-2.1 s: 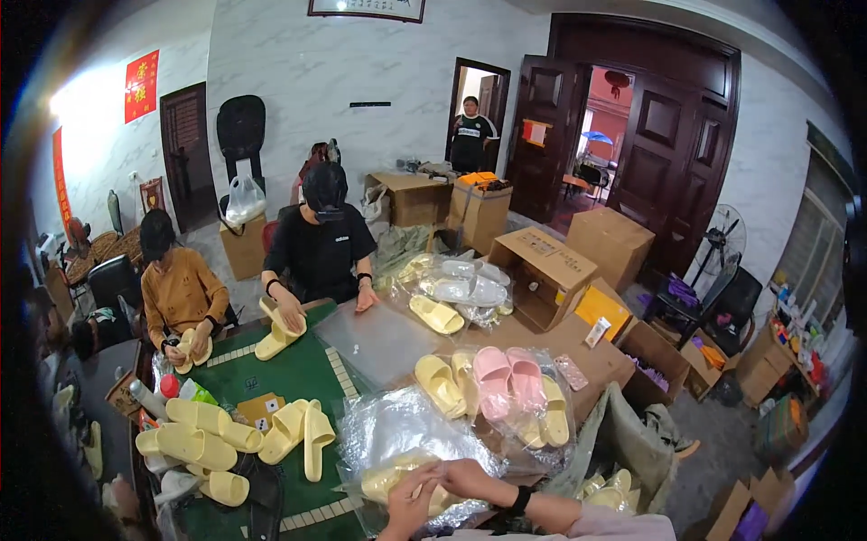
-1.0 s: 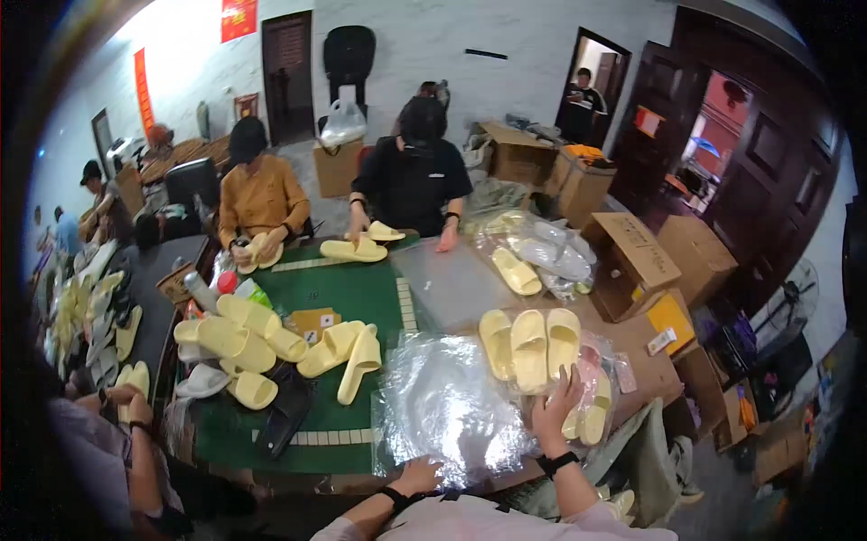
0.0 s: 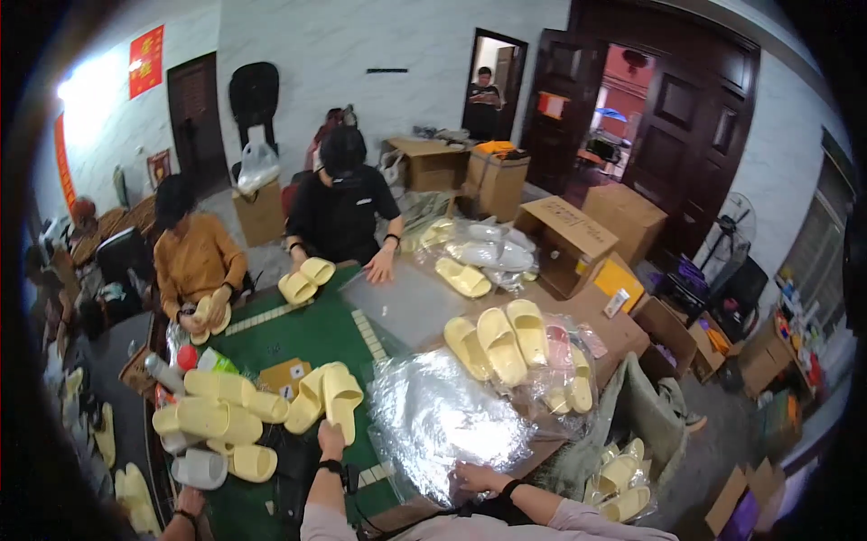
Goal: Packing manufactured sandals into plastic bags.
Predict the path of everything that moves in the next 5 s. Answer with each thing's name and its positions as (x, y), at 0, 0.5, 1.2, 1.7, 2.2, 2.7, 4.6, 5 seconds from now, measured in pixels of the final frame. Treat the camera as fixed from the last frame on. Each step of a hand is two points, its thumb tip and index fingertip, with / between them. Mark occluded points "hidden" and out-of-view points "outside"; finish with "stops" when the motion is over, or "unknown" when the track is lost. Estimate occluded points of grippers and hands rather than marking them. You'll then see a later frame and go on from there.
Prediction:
pale yellow slide sandal: (340, 400) (334, 373) (438, 402) (388, 399) (439, 425) (426, 441) (453, 460) (455, 462)
pale yellow slide sandal: (309, 398) (385, 360) (467, 400) (461, 380) (484, 403) (462, 422) (470, 426) (473, 426)
left hand: (338, 424)/(333, 422) (336, 417)/(334, 412) (404, 456)/(405, 439) (405, 445)/(392, 429) (448, 453)/(451, 445) (435, 464)/(438, 460) (454, 486)/(450, 467) (449, 476)/(445, 458)
right hand: (461, 489)/(453, 474) (450, 475)/(445, 455) (465, 415)/(473, 404) (486, 405)/(482, 408) (503, 419)/(504, 411) (477, 437)/(474, 424) (474, 452)/(464, 444) (473, 458)/(462, 448)

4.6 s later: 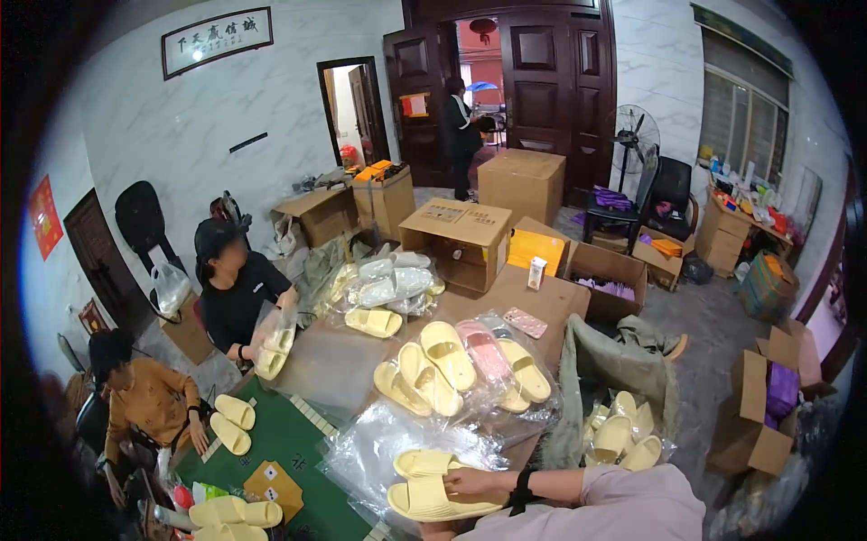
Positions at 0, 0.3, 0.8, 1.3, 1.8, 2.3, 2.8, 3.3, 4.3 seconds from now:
pale yellow slide sandal: (436, 500) (437, 502) (442, 499) (470, 510) (463, 491) (430, 484) (405, 492) (416, 483) (407, 491)
pale yellow slide sandal: (431, 467) (432, 467) (418, 476) (502, 491) (474, 459) (464, 459) (444, 469) (459, 470) (418, 467)
clear plastic bag: hidden hidden hidden (403, 463) (394, 461) (378, 460) (346, 462) (386, 463) (331, 446)
left hand: (459, 517)/(446, 501) (447, 511)/(436, 496) (441, 517)/(434, 504) (423, 505)/(429, 501) (419, 498)/(412, 485) (440, 499)/(436, 482) (425, 509)/(419, 492) (434, 518)/(435, 498) (412, 519)/(404, 501)
right hand: (446, 489)/(435, 484) (446, 495)/(434, 489) (450, 486)/(446, 495) (470, 494)/(467, 504) (466, 477)/(467, 479) (444, 485)/(448, 481) (427, 496)/(430, 492) (437, 489)/(442, 484) (419, 477)/(421, 476)

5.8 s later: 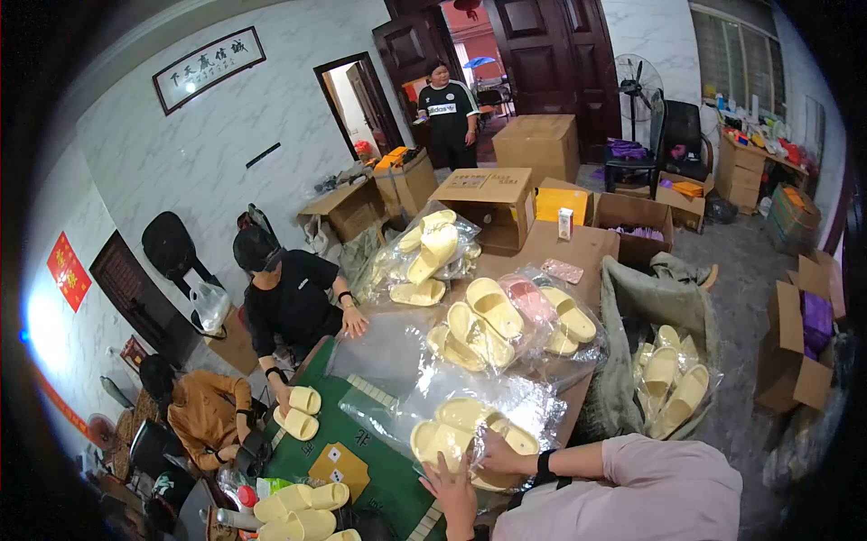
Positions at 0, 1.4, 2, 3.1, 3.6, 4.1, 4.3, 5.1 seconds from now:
pale yellow slide sandal: (450, 449) (458, 448) (465, 422) (473, 431) (476, 428) (451, 442) (448, 458) (438, 479)
pale yellow slide sandal: (485, 423) (486, 440) (489, 428) (502, 440) (487, 424) (472, 408) (466, 418) (452, 434)
clear plastic bag: (400, 413) (388, 425) (421, 416) (388, 431) (373, 432) (385, 446) (377, 447) (363, 442)
left hand: (470, 476)/(468, 457) (464, 476)/(460, 478) (462, 479)/(458, 481) (487, 472)/(487, 471) (503, 473)/(480, 453) (486, 453)/(447, 442) (480, 449)/(440, 439) (463, 455)/(453, 434)
right hand: (471, 457)/(472, 449) (474, 443)/(474, 441) (482, 418)/(478, 414) (486, 433)/(482, 435) (485, 427)/(482, 425) (484, 435)/(475, 426) (478, 456)/(470, 441) (475, 476)/(457, 469)

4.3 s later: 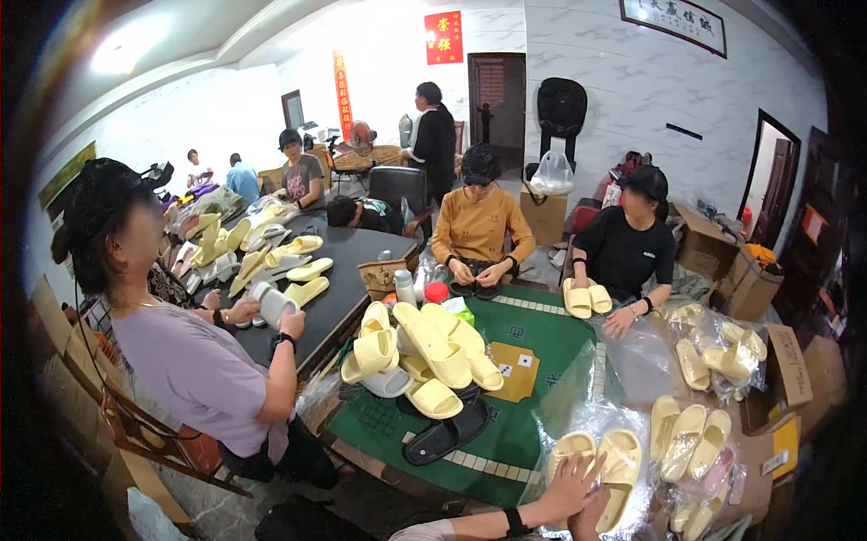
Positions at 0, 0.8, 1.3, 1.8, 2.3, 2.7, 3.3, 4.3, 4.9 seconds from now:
pale yellow slide sandal: (572, 467) (558, 467) (573, 478) (575, 516) (574, 494) (577, 469) (568, 471) (590, 495) (609, 478)
pale yellow slide sandal: (618, 468) (610, 464) (619, 471) (602, 479) (618, 470) (631, 472) (622, 469) (629, 481) (639, 478)
clear plastic bag: (580, 406) (579, 391) (570, 398) (579, 419) (578, 412) (609, 417) (593, 395) (569, 409) (551, 434)
left hand: (600, 494)/(608, 458) (591, 482)/(614, 466) (560, 427)/(572, 414) (575, 425)/(579, 421) (563, 449)/(579, 440) (581, 472)/(600, 460) (576, 468)/(593, 455) (559, 412)/(564, 407) (576, 468)/(580, 463)
right hand: (580, 492)/(593, 479) (566, 497)/(574, 481) (579, 496)/(585, 493) (598, 510)/(592, 505) (590, 494)/(588, 492) (581, 491)/(586, 485) (572, 494)/(578, 483) (604, 492)/(604, 491) (550, 465)/(553, 452)

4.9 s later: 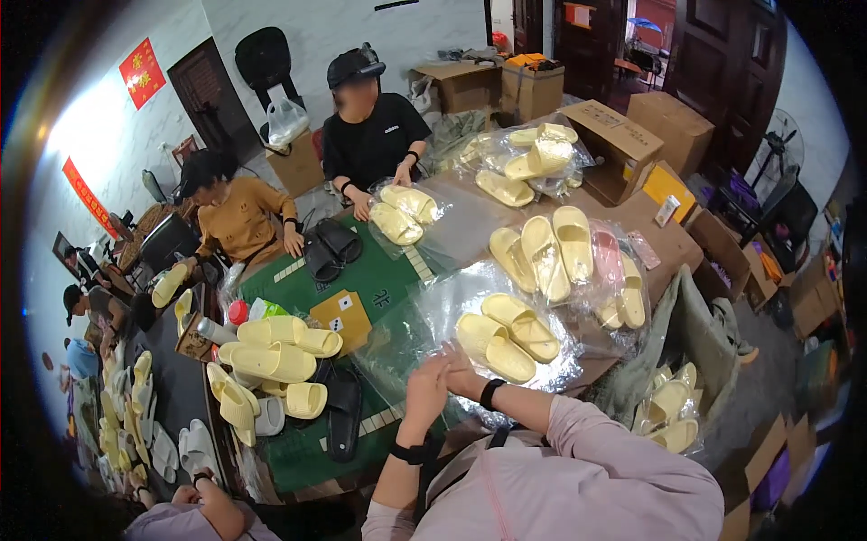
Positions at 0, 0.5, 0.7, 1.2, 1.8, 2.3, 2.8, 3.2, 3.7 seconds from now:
pale yellow slide sandal: (493, 348) (493, 348) (484, 344) (498, 346) (486, 328) (469, 399) (471, 384) (472, 364) (447, 357)
pale yellow slide sandal: (520, 326) (520, 326) (514, 323) (523, 321) (502, 301) (483, 325) (462, 350) (485, 331) (475, 324)
clear plastic bag: (404, 354) (407, 355) (396, 345) (406, 337) (412, 329) (413, 327) (408, 326) (398, 321) (403, 308)
left hand: (446, 368)/(447, 361) (412, 371)/(414, 364) (428, 382)/(431, 371) (435, 400)/(437, 382) (424, 398)/(420, 393) (401, 368)/(394, 354) (414, 369)/(407, 352) (425, 361)/(421, 347) (457, 369)/(462, 352)
right hand: (436, 374)/(428, 361) (484, 392)/(472, 380) (503, 352)/(504, 339) (508, 344)/(507, 335) (511, 330)/(501, 319) (486, 379)/(480, 386) (490, 369)/(483, 369) (489, 356)/(484, 347) (475, 355)/(469, 341)

